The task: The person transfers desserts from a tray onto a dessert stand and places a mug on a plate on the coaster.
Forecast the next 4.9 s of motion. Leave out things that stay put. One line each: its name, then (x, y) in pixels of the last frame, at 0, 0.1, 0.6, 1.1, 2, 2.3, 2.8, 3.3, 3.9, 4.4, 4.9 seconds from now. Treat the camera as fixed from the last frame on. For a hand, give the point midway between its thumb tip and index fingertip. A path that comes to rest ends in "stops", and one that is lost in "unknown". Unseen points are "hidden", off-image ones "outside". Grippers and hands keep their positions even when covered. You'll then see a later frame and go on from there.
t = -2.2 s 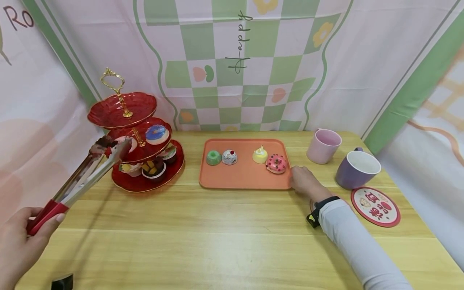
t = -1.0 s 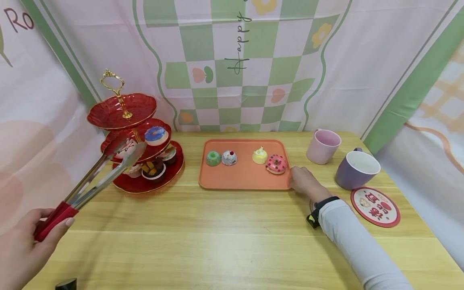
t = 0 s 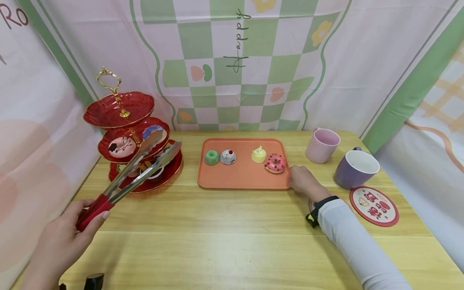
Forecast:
metal tongs with red handle: (133, 176) (135, 176) (167, 174) (188, 174) (219, 183) (226, 181) (235, 179) (243, 178) (247, 176) stops
left hand: (109, 210) (114, 209) (144, 202) (167, 199) (202, 201) (211, 197) (219, 195) (229, 194) stops

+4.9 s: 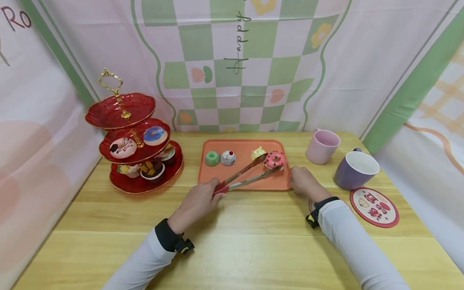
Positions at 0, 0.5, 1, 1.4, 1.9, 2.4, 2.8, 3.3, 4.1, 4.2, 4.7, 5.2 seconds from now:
metal tongs with red handle: (246, 175) (236, 181) (220, 186) (208, 191) (194, 194) (186, 196) (175, 192) (162, 190) (143, 184) (141, 184) (123, 181) (101, 184)
bright pink donut with sprinkles: (275, 160) (269, 167) (253, 169) (242, 172) (228, 172) (221, 172) (210, 165) (201, 157) (183, 144) (181, 143) (165, 140) (146, 140)
left hand: (229, 194) (221, 200) (205, 207) (194, 211) (178, 215) (169, 219) (157, 218) (147, 215) (125, 213) (122, 213) (101, 214) (78, 217)

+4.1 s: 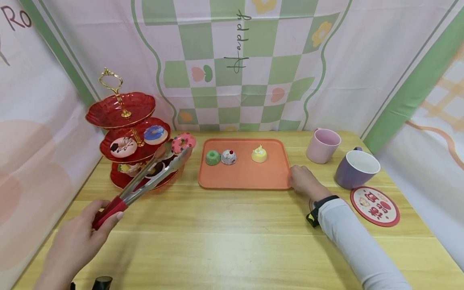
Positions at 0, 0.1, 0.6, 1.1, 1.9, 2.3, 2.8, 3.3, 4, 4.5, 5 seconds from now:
metal tongs with red handle: (144, 183) (141, 183) (123, 180) (102, 183) (90, 185) (92, 185) (92, 184) (109, 178) (141, 175) (152, 178) (164, 177)
bright pink donut with sprinkles: (183, 143) (181, 143) (166, 139) (147, 139) (146, 148) stops
left hand: (125, 212) (122, 212) (102, 213) (79, 216) (62, 213) (62, 214) (63, 214) (83, 211) (118, 206) (134, 203) (149, 203)

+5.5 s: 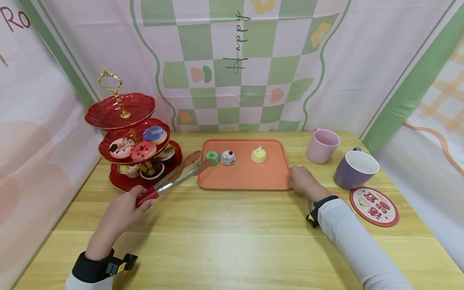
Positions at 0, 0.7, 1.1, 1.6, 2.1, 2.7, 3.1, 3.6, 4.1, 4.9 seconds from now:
metal tongs with red handle: (173, 176) (184, 173) (185, 173) (185, 173) (181, 172) (175, 169) (168, 168) (162, 166) (154, 162) (142, 148)
small green cake: (212, 158) (212, 158) (212, 157) (212, 157) (211, 155) (205, 151) (201, 147) (197, 143) (191, 137) (182, 116)
left hand: (156, 200) (168, 193) (169, 193) (169, 193) (168, 192) (161, 191) (155, 191) (146, 191) (136, 189) (120, 183)

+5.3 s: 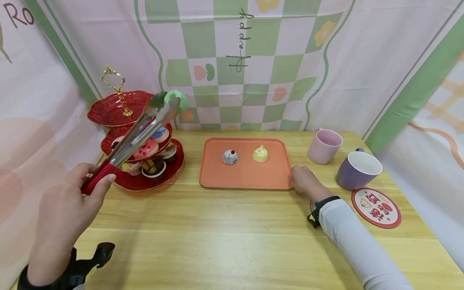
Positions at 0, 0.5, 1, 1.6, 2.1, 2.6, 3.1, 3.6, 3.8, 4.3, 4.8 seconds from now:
metal tongs with red handle: (135, 137) (119, 132) (105, 131) (109, 129) (110, 130) (110, 130) (110, 131) (111, 132) (117, 132) (131, 132) (145, 140)
small green cake: (176, 101) (159, 95) (142, 92) (141, 95) (141, 105) stops
left hand: (112, 176) (95, 173) (81, 173) (85, 169) (84, 170) (86, 170) (88, 172) (89, 172) (94, 171) (108, 170) (126, 175)

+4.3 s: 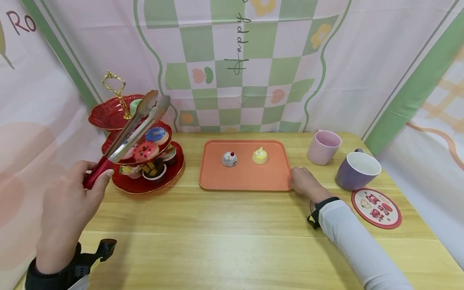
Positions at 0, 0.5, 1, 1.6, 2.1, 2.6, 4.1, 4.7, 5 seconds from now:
metal tongs with red handle: (130, 135) (145, 142) (157, 152) (169, 165) (178, 171) (189, 175) (203, 174) stops
left hand: (108, 172) (127, 177) (139, 182) (154, 189) (163, 195) (174, 197) (188, 194) stops

